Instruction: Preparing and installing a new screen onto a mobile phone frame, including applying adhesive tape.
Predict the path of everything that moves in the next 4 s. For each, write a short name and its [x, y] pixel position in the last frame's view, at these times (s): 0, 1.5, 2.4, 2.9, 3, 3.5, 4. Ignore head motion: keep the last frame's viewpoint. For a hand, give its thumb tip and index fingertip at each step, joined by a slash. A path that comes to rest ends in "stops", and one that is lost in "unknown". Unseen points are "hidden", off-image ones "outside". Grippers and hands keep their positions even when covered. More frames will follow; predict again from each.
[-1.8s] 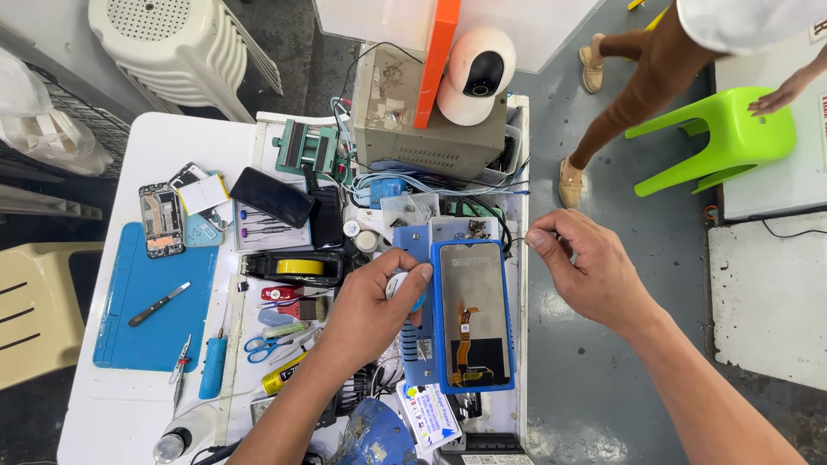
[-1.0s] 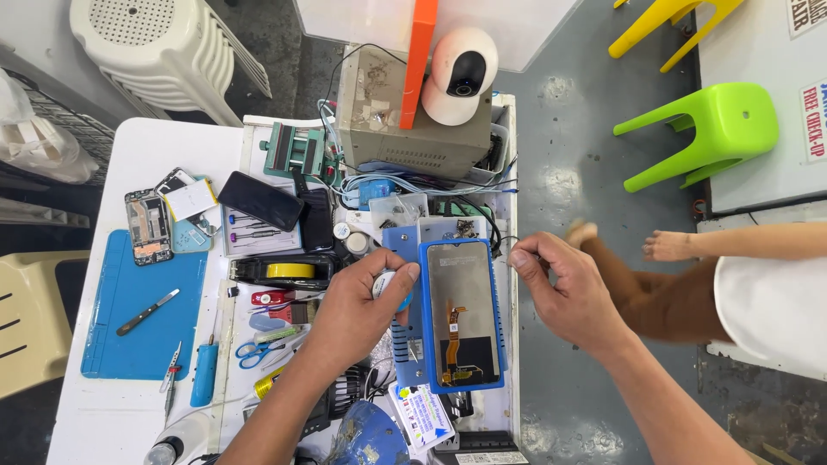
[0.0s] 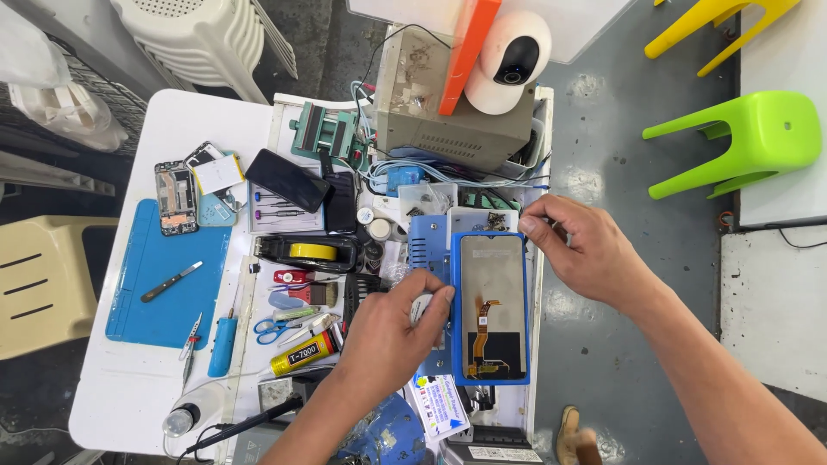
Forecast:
small blue and white spool of cutting wire: [421, 309] [414, 297] [412, 299] [418, 282] [416, 288] [414, 303] [422, 284]
left hand: [448, 298]/[444, 304] [440, 282]/[439, 297] [437, 284]/[435, 296] [446, 270]/[441, 286] [444, 275]/[440, 292] [442, 291]/[438, 305] [448, 270]/[443, 288]
right hand: [526, 221]/[529, 233] [534, 225]/[537, 235] [536, 221]/[540, 233] [552, 229]/[558, 243] [547, 227]/[550, 242] [535, 227]/[541, 242] [556, 235]/[563, 251]

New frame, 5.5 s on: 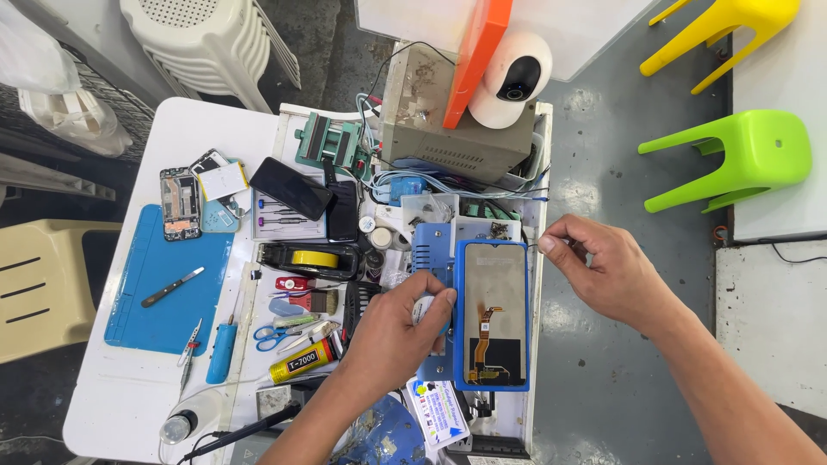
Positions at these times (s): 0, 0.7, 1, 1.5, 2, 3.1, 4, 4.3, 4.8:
small blue and white spool of cutting wire: [423, 309] [428, 285] [426, 295] [424, 324] [424, 319] [429, 312] [431, 297] [432, 290] [433, 285]
left hand: [451, 297]/[445, 309] [455, 272]/[453, 289] [450, 284]/[452, 300] [452, 312]/[449, 321] [452, 309]/[447, 318] [452, 298]/[445, 313] [453, 281]/[446, 294] [456, 275]/[449, 290] [460, 271]/[450, 284]
right hand: [545, 241]/[551, 256] [570, 248]/[566, 262] [562, 236]/[559, 251] [537, 239]/[539, 252] [539, 240]/[544, 258] [550, 236]/[554, 253] [561, 247]/[567, 265] [568, 252]/[571, 270] [560, 271]/[559, 290]

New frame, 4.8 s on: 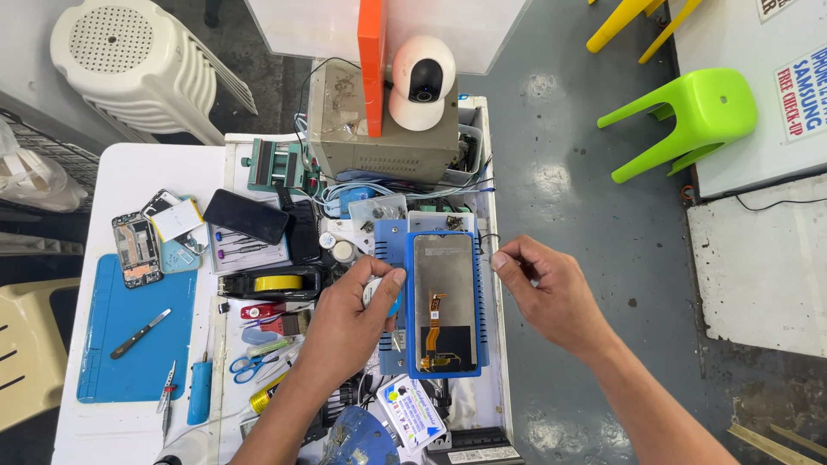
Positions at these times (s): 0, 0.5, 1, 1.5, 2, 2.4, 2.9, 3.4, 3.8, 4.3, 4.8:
small blue and white spool of cutting wire: [376, 293] [379, 293] [378, 286] [384, 279] [380, 283] [373, 298] [376, 315] [376, 332] [375, 330] [372, 317] [370, 306]
left hand: [399, 276]/[395, 290] [401, 275]/[399, 289] [402, 269]/[398, 282] [403, 262]/[406, 275] [402, 266]/[397, 274] [395, 282]/[394, 289] [397, 296]/[397, 305] [398, 314]/[398, 324] [397, 312]/[395, 322] [397, 300]/[394, 309] [396, 289]/[392, 297]
right hand: [496, 260]/[501, 279] [495, 264]/[496, 285] [492, 275]/[492, 298] [496, 289]/[483, 306] [491, 290]/[485, 309] [488, 290]/[486, 310] [484, 281]/[481, 302] [477, 270]/[478, 293] [476, 276]/[477, 298] [478, 292]/[481, 313] [481, 304]/[483, 325]

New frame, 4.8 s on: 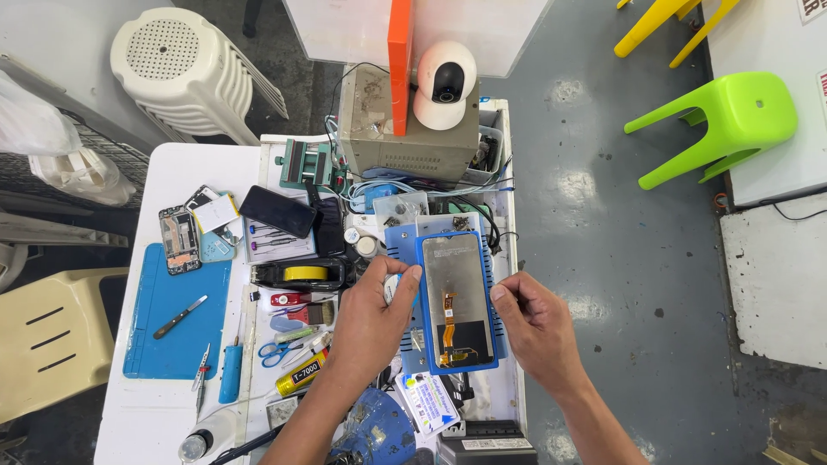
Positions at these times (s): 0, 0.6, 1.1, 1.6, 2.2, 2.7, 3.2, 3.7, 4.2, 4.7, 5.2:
small blue and white spool of cutting wire: [392, 288] [393, 277] [393, 278] [393, 287] [392, 306] [392, 321] [388, 316] [392, 305] [394, 292] [390, 280] [396, 284]
left hand: [416, 273]/[412, 282] [416, 262]/[410, 270] [414, 262]/[409, 269] [413, 271]/[410, 277] [414, 290]/[411, 297] [414, 305]/[413, 313] [408, 300]/[406, 310] [412, 290]/[412, 299] [412, 275]/[411, 284] [411, 264]/[409, 274] [415, 270]/[408, 266]
right hand: [496, 291]/[498, 312] [500, 305]/[500, 325] [500, 303]/[497, 323] [500, 297]/[497, 317] [495, 280]/[492, 299] [490, 267]/[492, 288] [492, 275]/[496, 296] [498, 291]/[497, 308] [500, 304]/[499, 324] [500, 319]/[499, 340] [501, 325]/[497, 344]

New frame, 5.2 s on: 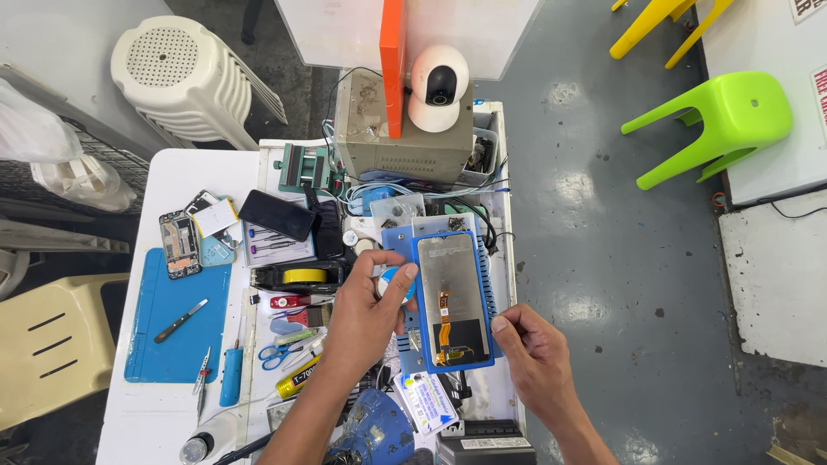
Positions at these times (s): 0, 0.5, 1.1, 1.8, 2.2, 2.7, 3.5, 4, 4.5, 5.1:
small blue and white spool of cutting wire: [394, 283] [395, 304] [386, 317] [391, 325] [391, 341] [396, 365] [394, 372] hidden hidden hidden
left hand: [412, 269]/[406, 266] [407, 300]/[404, 282] [404, 305]/[411, 322] [414, 310]/[402, 338] [412, 323]/[403, 352] [417, 347]/[401, 377] [415, 356]/[408, 380] [413, 341]/[412, 364] [415, 317]/[409, 344] [411, 298]/[409, 324]
right hand: [498, 322]/[495, 341] [499, 321]/[494, 338] [500, 324]/[495, 339] [499, 322]/[496, 343] [498, 311]/[495, 330] [491, 292]/[494, 313] [491, 288]/[498, 308] [496, 307]/[502, 330] [504, 333]/[505, 356] [509, 352]/[505, 372]

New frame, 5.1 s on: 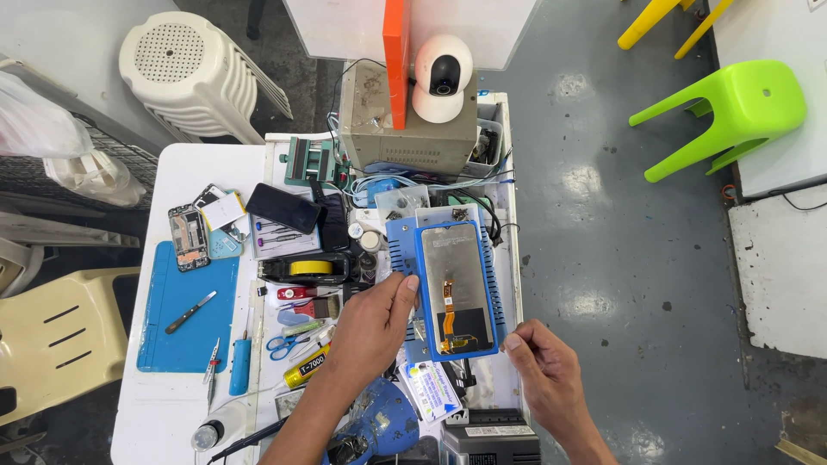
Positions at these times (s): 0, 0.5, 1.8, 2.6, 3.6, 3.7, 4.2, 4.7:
left hand: [414, 285]/[411, 311] [420, 288]/[412, 313] [417, 309]/[410, 336] [420, 347]/[412, 376] [416, 327]/[415, 355] [415, 326]/[410, 356] [415, 306]/[407, 334] [420, 290]/[409, 314]
right hand: [511, 339]/[507, 359] [511, 340]/[506, 360] [507, 322]/[506, 345] [498, 289]/[501, 312] [501, 315]/[502, 336] [501, 319]/[503, 342] [507, 342]/[506, 362] [514, 362]/[507, 380]

